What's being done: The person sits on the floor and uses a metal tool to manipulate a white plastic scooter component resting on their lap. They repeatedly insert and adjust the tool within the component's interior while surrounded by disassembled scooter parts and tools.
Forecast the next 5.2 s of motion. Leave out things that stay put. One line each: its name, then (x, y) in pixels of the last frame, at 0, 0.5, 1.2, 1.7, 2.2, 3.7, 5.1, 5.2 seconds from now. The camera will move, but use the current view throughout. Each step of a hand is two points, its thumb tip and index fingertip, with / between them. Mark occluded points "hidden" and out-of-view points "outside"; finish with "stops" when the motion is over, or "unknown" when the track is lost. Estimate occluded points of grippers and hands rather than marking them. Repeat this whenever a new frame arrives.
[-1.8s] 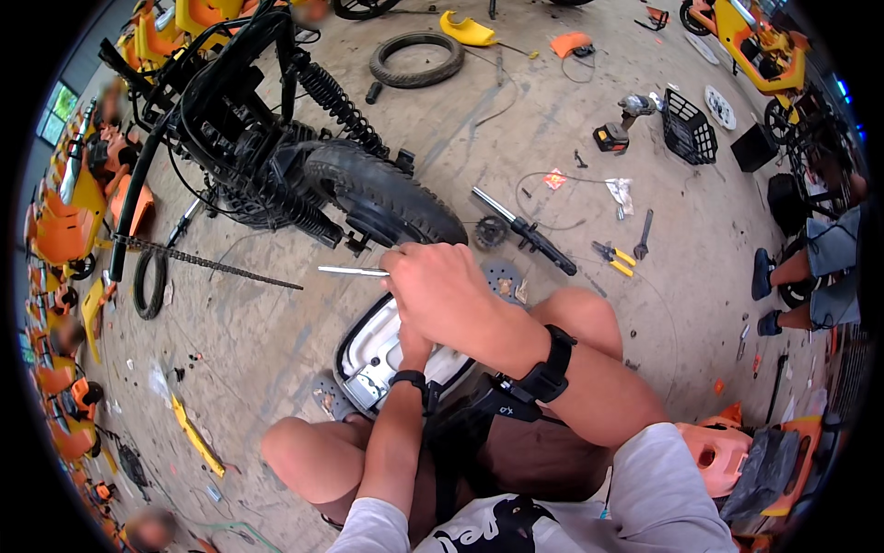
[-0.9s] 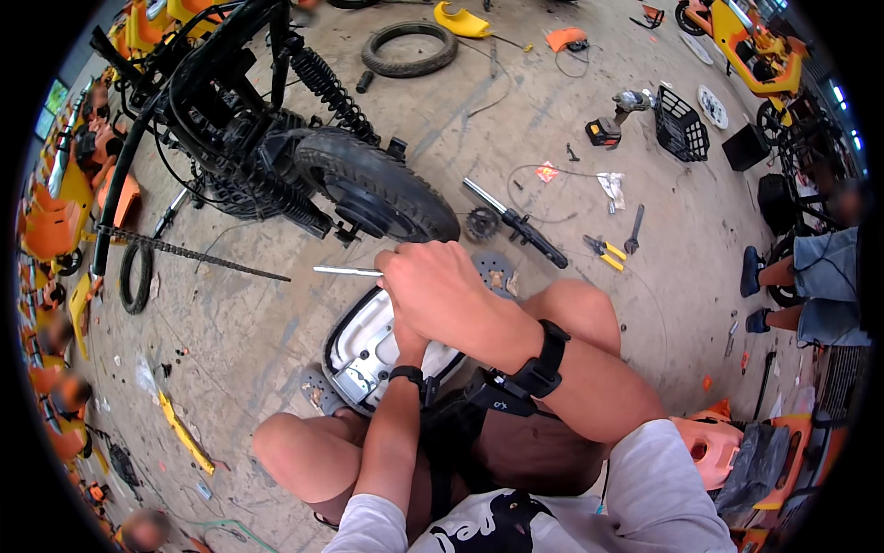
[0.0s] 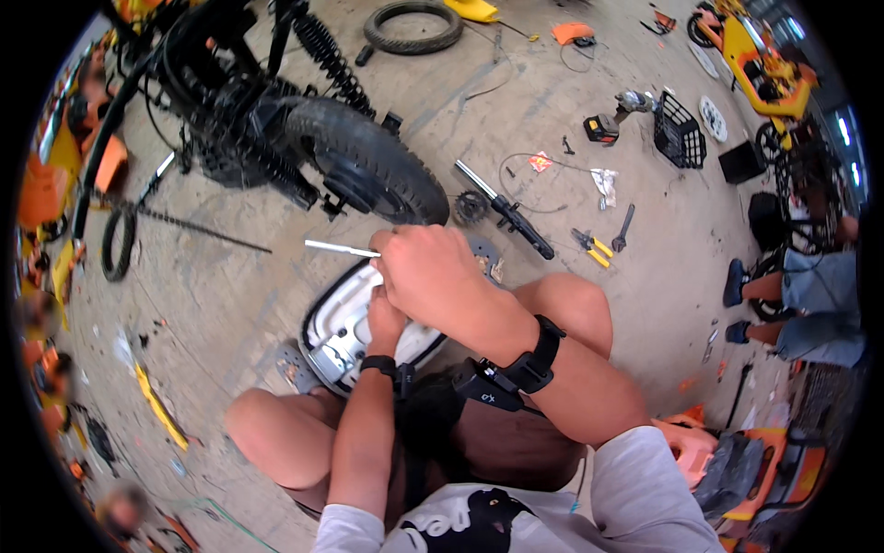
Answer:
metal T-handle socket wrench: (373, 254) (395, 265) (390, 260) (384, 281) (390, 270) (394, 273) (399, 265) (401, 264)
left hand: (399, 297)/(395, 278) (328, 326)/(333, 315) (306, 352)/(296, 342) (293, 362)/(297, 336) (305, 380)/(301, 342) (298, 384)/(296, 342) (308, 384)/(298, 344) (308, 384)/(298, 344)
right hand: (385, 264)/(394, 261) (397, 268)/(403, 257) (398, 261)/(399, 248) (392, 283)/(392, 269) (405, 270)/(405, 256) (403, 273)/(403, 263) (411, 265)/(398, 260) (413, 264)/(402, 258)

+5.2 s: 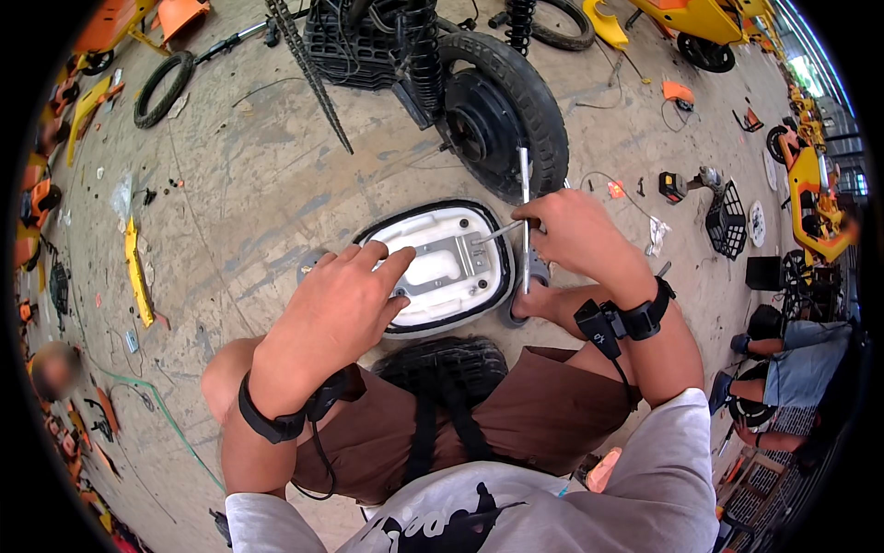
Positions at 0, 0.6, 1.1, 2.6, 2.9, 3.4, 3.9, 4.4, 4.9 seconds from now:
metal T-handle socket wrench: (525, 221) (532, 226) (528, 227) (512, 225) (517, 220) (514, 209) (520, 235) (522, 251) (515, 193)
right hand: (538, 226)/(525, 217) (532, 216)/(519, 176) (530, 231)/(550, 224) (522, 226)/(528, 215) (530, 220)/(531, 206) (519, 221)/(510, 200) (518, 225)/(547, 219) (537, 236)/(525, 228) (493, 214)/(506, 210)

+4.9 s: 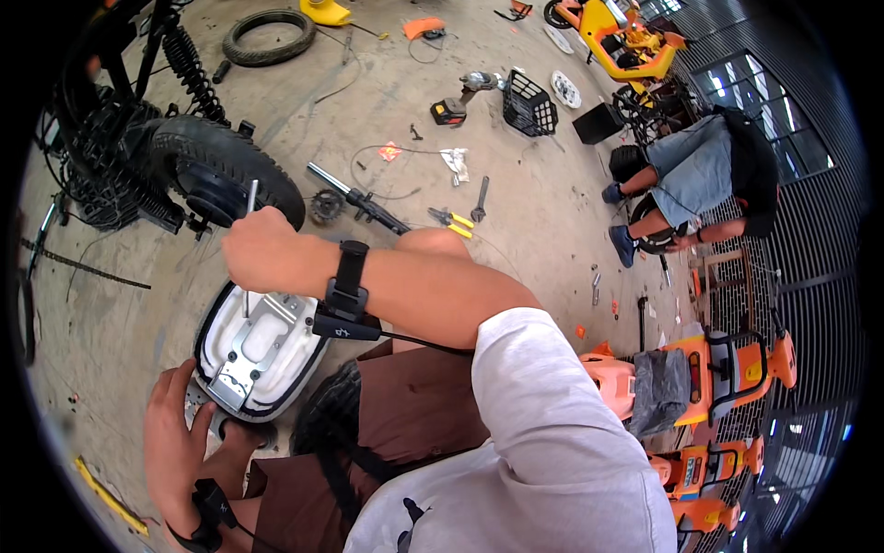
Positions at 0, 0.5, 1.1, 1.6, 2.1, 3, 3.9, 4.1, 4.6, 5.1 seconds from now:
metal T-handle socket wrench: (250, 242) (252, 265) (267, 280) (240, 263) (257, 237) (272, 247) (265, 265) (258, 270) (247, 273) (232, 272)
left hand: (204, 407)/(188, 360) (204, 406)/(188, 361) (208, 410)/(189, 364) (210, 408)/(191, 363) (212, 400)/(194, 359) (227, 353)/(216, 336) (231, 374)/(212, 342) (225, 377)/(204, 344) (194, 390)/(170, 347) (209, 392)/(188, 352)
right hand: (242, 274)/(254, 261) (259, 254)/(260, 248) (252, 258)/(250, 246) (259, 269)/(266, 257) (250, 250)/(256, 234) (257, 233)/(265, 215) (255, 259)/(265, 239) (255, 267)/(253, 259) (254, 283)/(262, 260) (238, 281)/(258, 260)

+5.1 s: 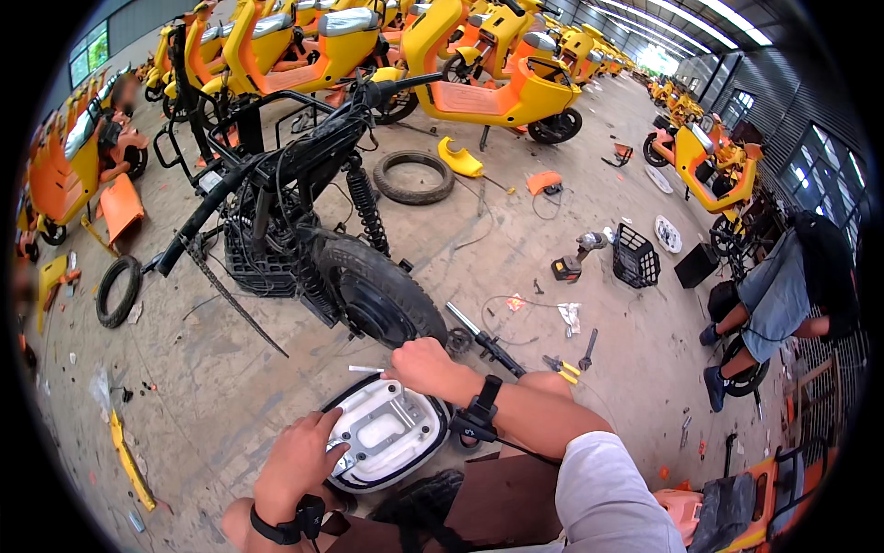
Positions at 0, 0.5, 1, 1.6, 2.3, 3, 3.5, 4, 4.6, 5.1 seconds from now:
metal T-handle socket wrench: (384, 372) (391, 364) (394, 378) (397, 385) (398, 398) (403, 399) (410, 405) (404, 375) (406, 381) (402, 367)
left hand: (345, 448)/(337, 415) (343, 450)/(335, 418) (347, 449)/(339, 417) (377, 437)/(374, 410) (402, 395)/(390, 355) (428, 214)/(395, 200) (334, 376)/(342, 369) (322, 374)/(332, 368) (324, 378)/(334, 372) (305, 381)/(315, 374)
right hand: (387, 380)/(407, 370) (395, 370)/(398, 364) (408, 382)/(399, 381) (399, 379)/(392, 374) (386, 377)/(392, 375) (410, 382)/(407, 377) (409, 397)/(410, 395) (415, 381)/(420, 385) (395, 385)/(419, 394) (396, 373)/(413, 379)

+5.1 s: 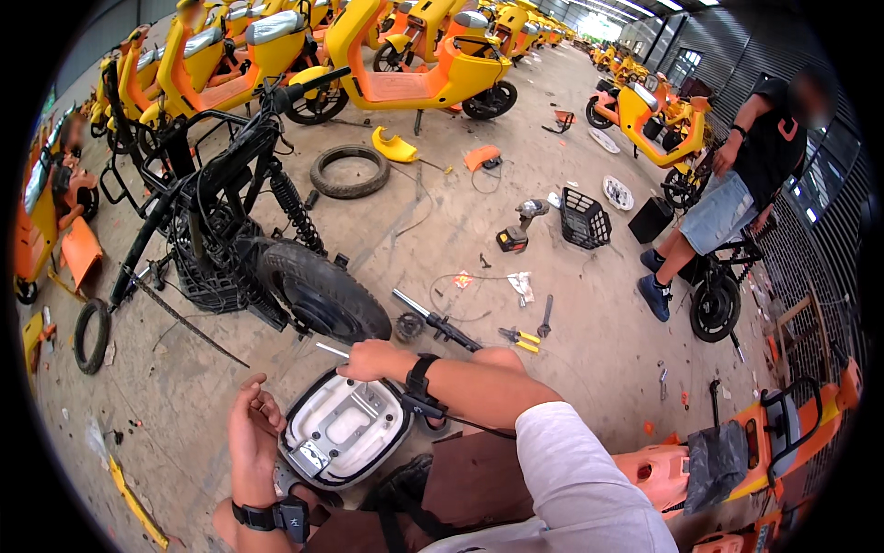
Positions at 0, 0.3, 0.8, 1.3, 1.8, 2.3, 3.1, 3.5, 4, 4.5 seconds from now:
metal T-handle socket wrench: (351, 359) (357, 353) (357, 351) (360, 343) (372, 344) (371, 344) (299, 355) (303, 342) (314, 352) (319, 348)
left hand: (254, 385)/(263, 377) (252, 392)/(261, 386) (258, 393)/(267, 388) (270, 385)/(280, 381) (267, 386)/(276, 380) (265, 386)/(275, 381) (263, 394)/(270, 391) (289, 428)/(295, 423) (304, 467)/(285, 468) (318, 477)/(314, 475)
right hand: (346, 366)/(365, 369) (335, 346)/(353, 354) (336, 340)/(351, 355) (343, 330)/(355, 346) (358, 319)/(364, 339) (354, 318)/(361, 340) (320, 380)/(321, 372) (320, 374)/(320, 369) (342, 374)/(337, 371) (336, 368)/(335, 369)

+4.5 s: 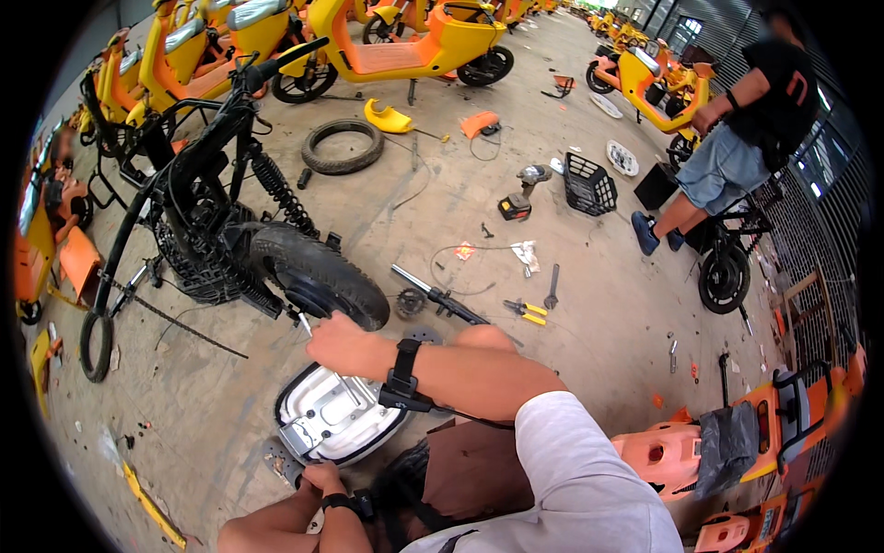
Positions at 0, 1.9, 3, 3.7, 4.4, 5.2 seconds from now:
metal T-handle socket wrench: (312, 335) (336, 331) (310, 382) (351, 373) (288, 392) (254, 371)
scooter seat with white plastic base and black rim: (341, 408) (344, 413) (349, 405) (355, 399) (331, 415) (374, 390)
left hand: (324, 464)/(321, 462) (368, 453)/(330, 448) (386, 459)/(344, 450) (371, 421)/(361, 421) (382, 431)/(371, 421) (260, 384)/(282, 372)
right hand: (331, 354)/(330, 355) (351, 362)/(352, 358) (315, 386)/(312, 371) (354, 379)/(358, 368) (309, 384)/(307, 379) (281, 382)/(285, 381)

